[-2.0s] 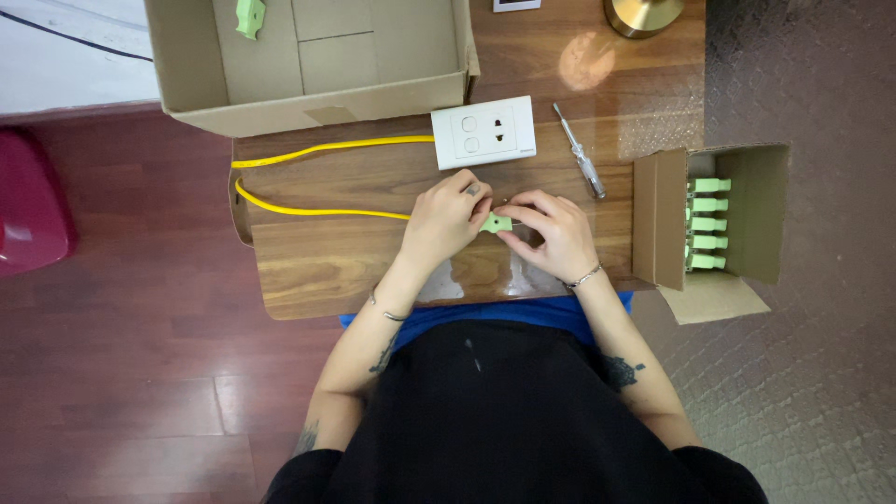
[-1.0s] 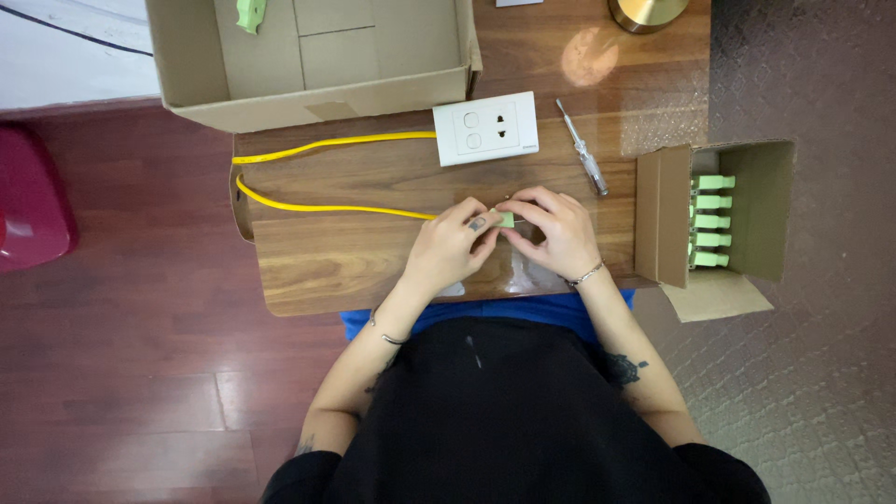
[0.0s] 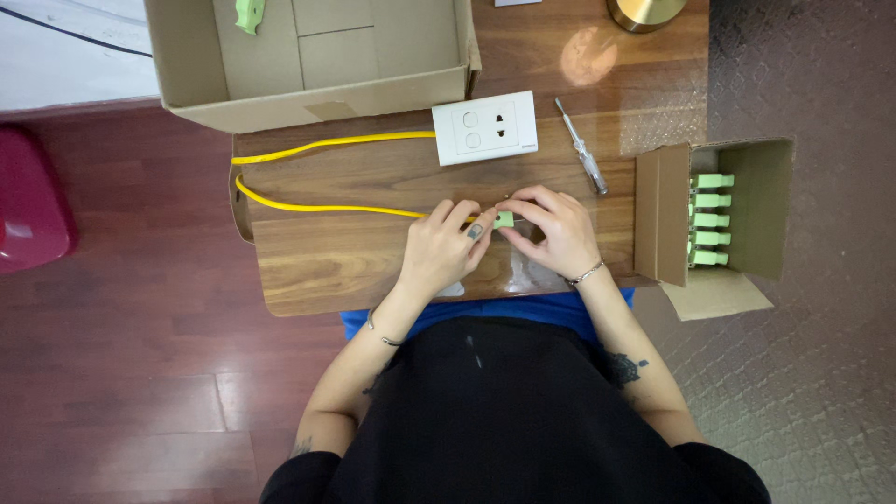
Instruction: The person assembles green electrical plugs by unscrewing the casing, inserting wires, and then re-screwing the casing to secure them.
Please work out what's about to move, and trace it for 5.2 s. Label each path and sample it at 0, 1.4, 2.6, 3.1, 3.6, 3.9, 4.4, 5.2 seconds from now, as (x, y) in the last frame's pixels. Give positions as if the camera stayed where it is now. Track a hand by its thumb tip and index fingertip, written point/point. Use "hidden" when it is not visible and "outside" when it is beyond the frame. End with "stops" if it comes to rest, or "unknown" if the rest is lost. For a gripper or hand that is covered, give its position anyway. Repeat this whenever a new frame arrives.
green electrical plug: (503, 220) (502, 217) (490, 186) (492, 188) (493, 191) (495, 189) (489, 179) (486, 181)
clear-handled screwdriver: (581, 148) (581, 148) (581, 148) (581, 148) (581, 148) (581, 148) (578, 143) (548, 214)
left hand: (487, 228)/(489, 218) (483, 227)/(494, 221) (486, 203)/(486, 189) (489, 204)/(488, 190) (491, 210)/(494, 193) (489, 206)/(491, 189) (481, 197)/(482, 183) (481, 198)/(481, 183)
right hand: (502, 228)/(501, 208) (506, 231)/(504, 205) (517, 195)/(515, 192) (505, 195)/(504, 194) (498, 200)/(505, 194) (509, 183)/(519, 181) (579, 169)/(598, 161) (558, 227)/(556, 215)

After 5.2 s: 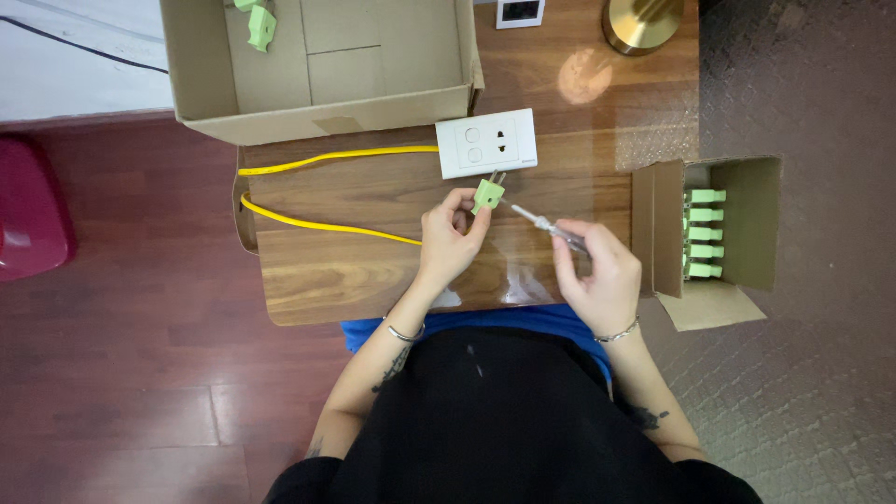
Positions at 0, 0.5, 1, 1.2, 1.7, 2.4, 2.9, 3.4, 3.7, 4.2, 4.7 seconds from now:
right hand: (558, 240)/(556, 227) (549, 245)/(541, 239) (543, 244)/(541, 232) (547, 240)/(545, 220) (542, 235)/(549, 229) (550, 233)/(549, 213) (540, 233)/(540, 209) (542, 225)/(564, 189) (546, 238)/(558, 212) (546, 229)/(554, 230) (545, 235)/(549, 230)

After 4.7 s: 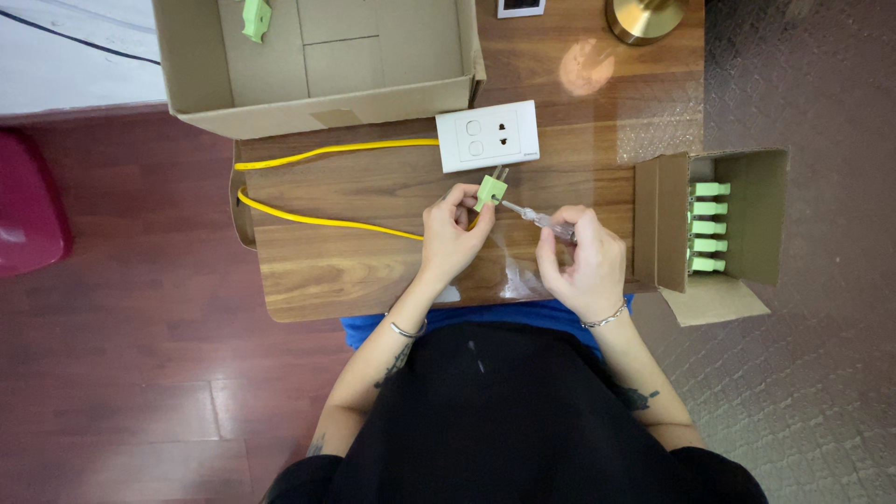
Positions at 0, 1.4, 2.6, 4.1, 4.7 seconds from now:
clear-handled screwdriver: (539, 218) (540, 220) (541, 222) (542, 222) (580, 189)
right hand: (548, 231)/(553, 225) (548, 229)/(553, 225) (552, 235)/(552, 227) (542, 220)/(558, 230) (584, 192)/(596, 198)

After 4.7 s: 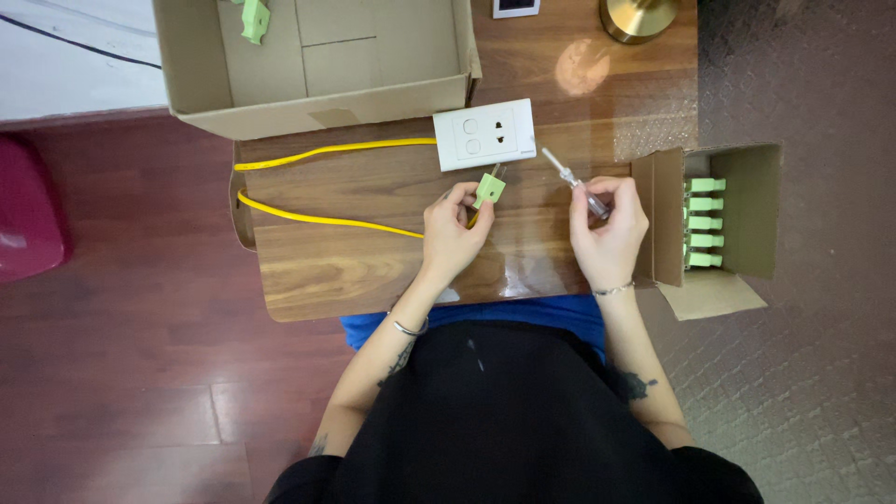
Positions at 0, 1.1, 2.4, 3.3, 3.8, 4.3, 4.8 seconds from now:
green electrical plug: (490, 189) (499, 183) (507, 126) stops
yellow cable: (300, 218) (297, 213) (325, 163) stops
clear-handled screwdriver: (575, 183) (581, 153) stops
left hand: (485, 205)/(484, 192) (497, 199)/(493, 186) (469, 160)/(448, 131) (471, 158)/(471, 122) (471, 158)/(464, 122) (473, 132)/(456, 113) (468, 131)/(456, 117)
right hand: (581, 188)/(592, 194) (518, 200)/(512, 185) (499, 138)/(506, 115) (493, 132)/(503, 112) stops

